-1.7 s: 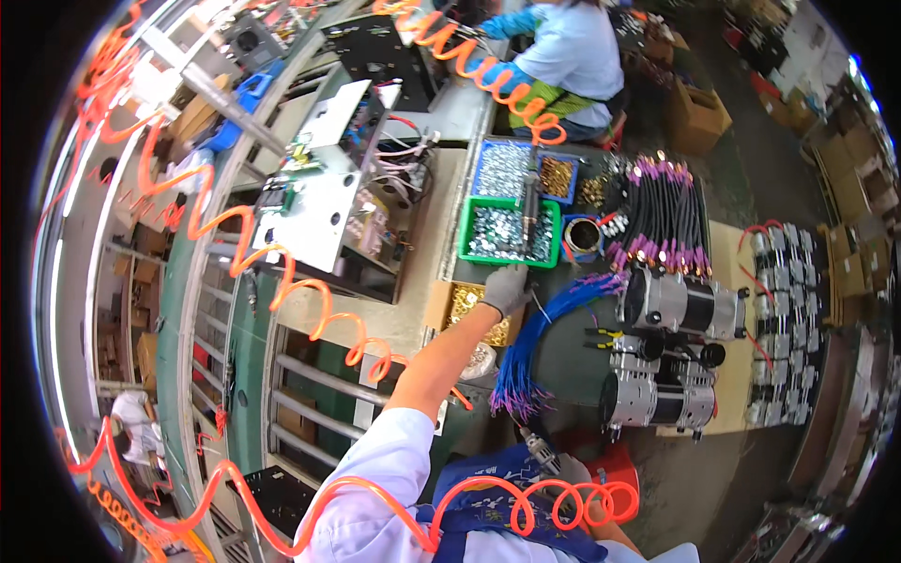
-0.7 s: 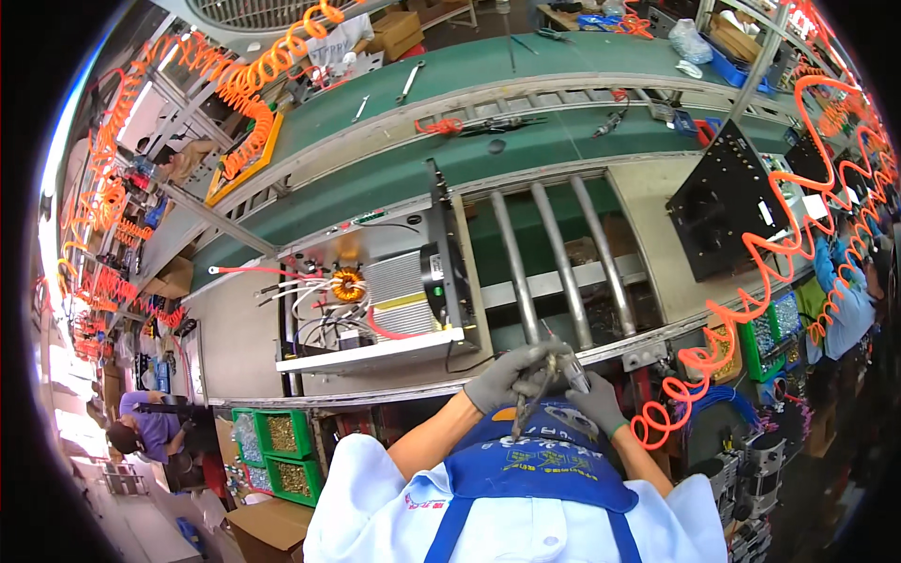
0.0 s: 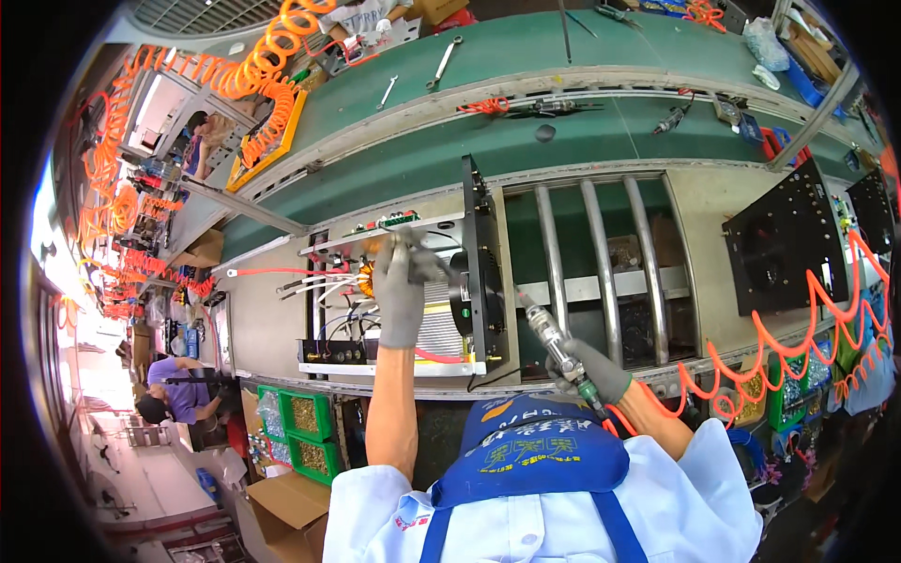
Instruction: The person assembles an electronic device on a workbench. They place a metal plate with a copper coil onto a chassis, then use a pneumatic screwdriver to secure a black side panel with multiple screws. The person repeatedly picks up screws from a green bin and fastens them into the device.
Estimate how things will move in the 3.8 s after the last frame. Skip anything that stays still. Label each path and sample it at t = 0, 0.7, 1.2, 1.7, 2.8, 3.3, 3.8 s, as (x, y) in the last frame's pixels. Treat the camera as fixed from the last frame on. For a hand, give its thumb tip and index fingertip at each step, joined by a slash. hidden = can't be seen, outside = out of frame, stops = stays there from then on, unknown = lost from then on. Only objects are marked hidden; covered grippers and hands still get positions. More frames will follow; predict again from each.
silver pneumatic screwdriver: (553, 342) (581, 300) (562, 234) (568, 252) (549, 229) (539, 223) (537, 216)
dark metal pliers: (427, 259) (470, 191) (508, 258) (523, 306) (467, 170) (487, 168) (471, 179)
left hand: (402, 245)/(409, 229) (455, 188)/(455, 153) (471, 230)/(480, 227) (524, 310)/(526, 289) (473, 184)/(462, 146) (487, 191)/(489, 148) (473, 182)/(471, 159)
right hand: (563, 349)/(554, 368) (584, 328)/(570, 311) (545, 273)/(551, 253) (561, 292)/(554, 287) (575, 246)/(569, 226) (569, 240)/(559, 218) (567, 229)/(556, 210)

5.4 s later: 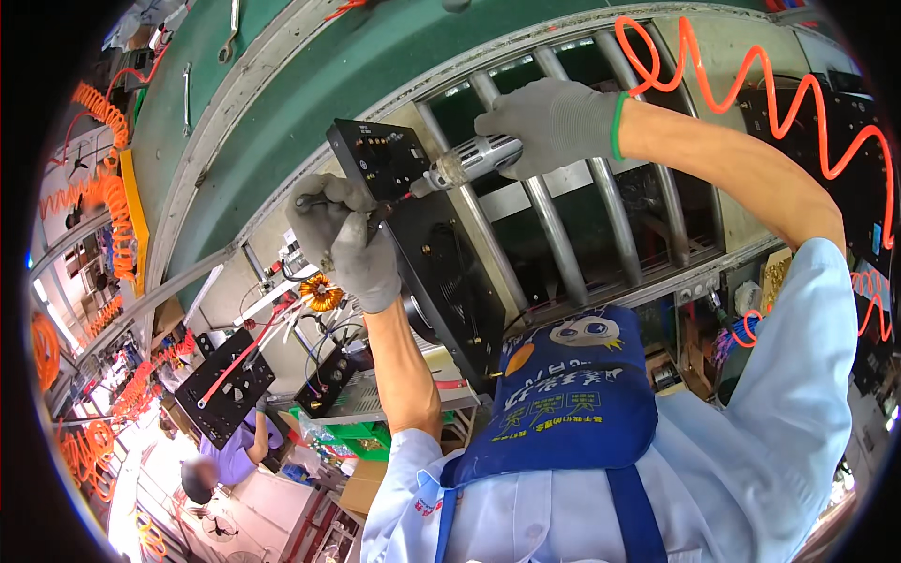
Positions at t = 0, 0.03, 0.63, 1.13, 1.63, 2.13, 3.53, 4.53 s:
silver pneumatic screwdriver: (474, 160) (475, 160) (475, 160) (476, 159) (477, 159) (478, 161) (494, 161) (554, 320)
dark metal pliers: (355, 221) (355, 221) (354, 224) (355, 223) (355, 225) (355, 223) (364, 234) (382, 411)
left hand: (360, 218)/(325, 179) (360, 218)/(325, 180) (358, 215)/(320, 183) (351, 222)/(317, 182) (351, 223)/(316, 183) (353, 221)/(316, 186) (336, 240)/(313, 205) (361, 436)/(357, 427)
right hand: (515, 168)/(498, 134) (515, 168)/(498, 134) (518, 167)/(501, 134) (518, 166)/(498, 132) (520, 163)/(498, 131) (522, 167)/(498, 131) (541, 171)/(515, 133) (574, 349)/(570, 324)

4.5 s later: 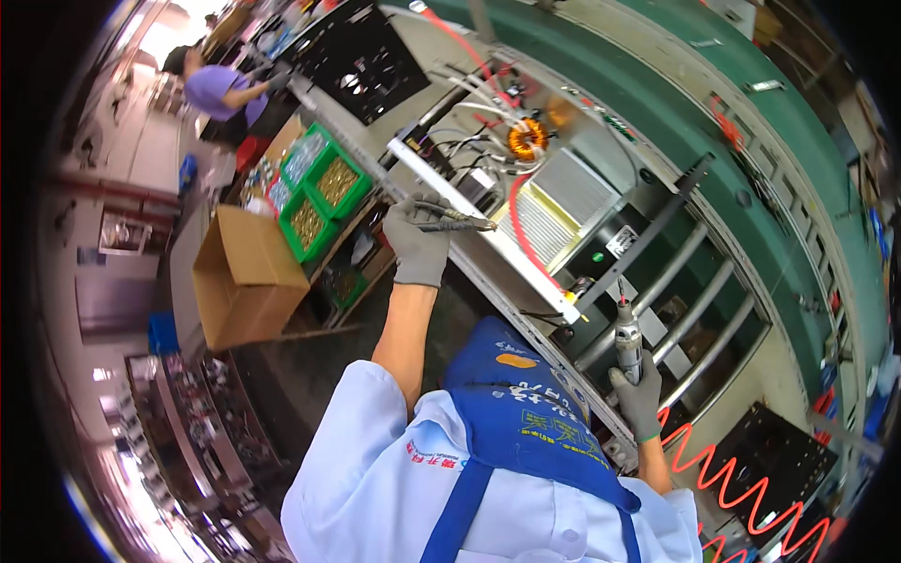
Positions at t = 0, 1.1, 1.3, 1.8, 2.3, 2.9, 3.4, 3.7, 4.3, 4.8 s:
silver pneumatic screwdriver: (628, 345) (481, 368) (475, 366) (479, 371) (525, 460) (539, 491) (549, 512) (579, 473) (495, 375) (448, 308)
left hand: (405, 201)/(415, 195) (413, 246)/(417, 227) (405, 244)/(415, 225) (451, 295)/(451, 288) (577, 384)/(564, 383) (647, 537)/(635, 538) (636, 506)/(629, 510) (611, 458)/(606, 464) (498, 339)/(496, 345) (358, 289)/(359, 288)
right hand: (613, 373)/(625, 360) (463, 392)/(481, 386) (456, 387)/(475, 384) (456, 386)/(481, 390) (496, 468)/(515, 470) (487, 520)/(491, 521) (525, 517)/(533, 517) (568, 485)/(577, 477) (501, 376)/(499, 372) (439, 339)/(450, 333)

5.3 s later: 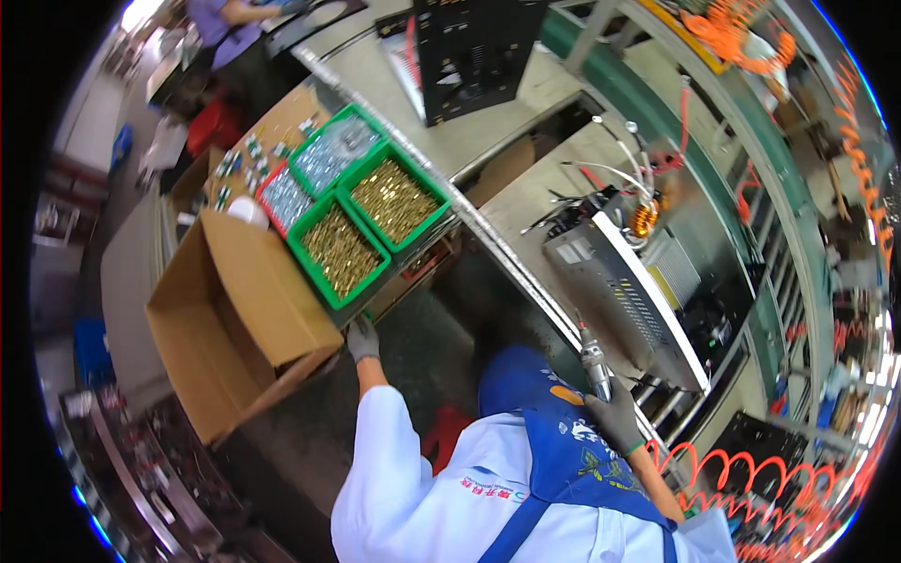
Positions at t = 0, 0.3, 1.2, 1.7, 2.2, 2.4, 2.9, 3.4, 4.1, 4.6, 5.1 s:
silver pneumatic screwdriver: (595, 369) (588, 365) (604, 368) (684, 390) (725, 399) (729, 386) (743, 362) (747, 340) (750, 330) stops
left hand: (364, 313)/(360, 310) (364, 311)/(359, 310) (387, 305)/(397, 307) (690, 327)/(684, 325) (747, 358)/(739, 353) (753, 343)/(744, 341) (755, 317)/(744, 318) (747, 278)/(740, 275) stops
right hand: (589, 397)/(599, 388) (582, 396)/(594, 385) (598, 400)/(603, 384) (674, 416)/(680, 394) (721, 423)/(715, 406) (725, 408)/(720, 393) (741, 378)/(738, 371) (747, 356)/(748, 350) (753, 344)/(755, 335) stops

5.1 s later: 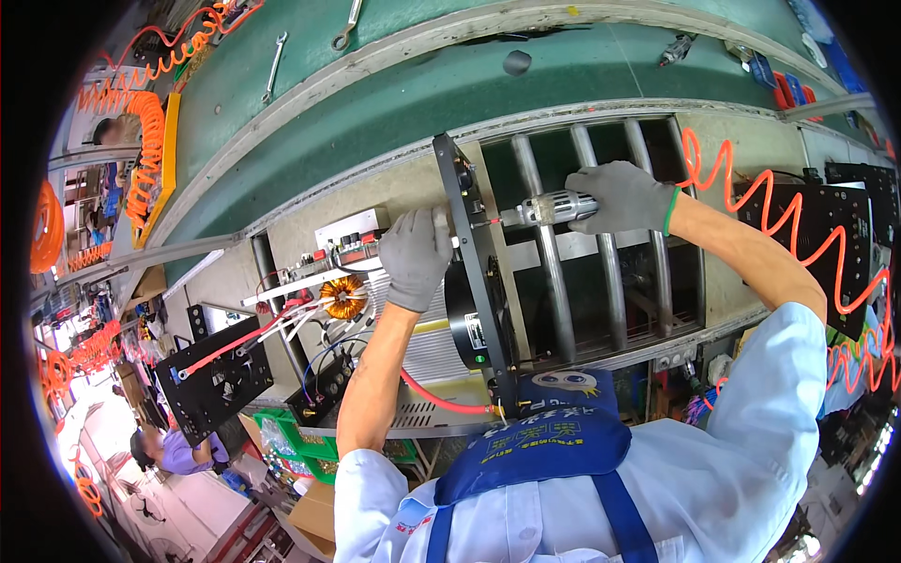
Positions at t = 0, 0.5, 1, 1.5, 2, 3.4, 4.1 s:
silver pneumatic screwdriver: (556, 210) (554, 206) (549, 209) (554, 209) (555, 208) (516, 409) (531, 394)
left hand: (439, 213)/(433, 220) (435, 210)/(428, 221) (432, 210)/(428, 220) (435, 213)/(429, 224) (437, 212)/(430, 226) (372, 422)/(374, 409) (397, 454)/(396, 450)
right hand: (582, 223)/(582, 195) (587, 225)/(581, 198) (599, 216)/(582, 205) (588, 234)/(588, 213) (584, 228)/(589, 202) (537, 435)/(538, 410) (541, 422)/(549, 410)

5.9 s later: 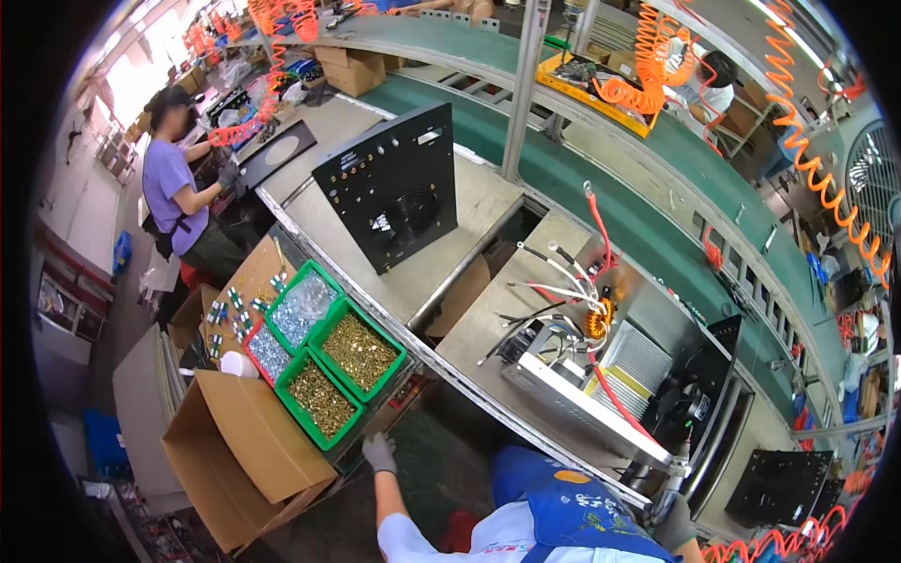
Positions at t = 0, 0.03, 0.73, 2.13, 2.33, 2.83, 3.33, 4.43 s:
silver pneumatic screwdriver: (669, 491) (667, 494) (645, 484) (700, 472) (705, 471) (734, 406) (731, 397) (732, 383)
left hand: (374, 432)/(375, 429) (384, 424)/(385, 422) (379, 350)/(364, 344) (719, 421)/(709, 424) (730, 424)/(721, 427) (730, 349)/(723, 341) (716, 333)/(704, 333) (716, 334)/(705, 334)
right hand: (678, 490)/(658, 497) (673, 495)/(656, 501) (649, 494)/(640, 495) (694, 496)/(697, 481) (702, 499)/(693, 486) (732, 426)/(733, 421) (734, 415)/(737, 408) (736, 399)/(742, 388)

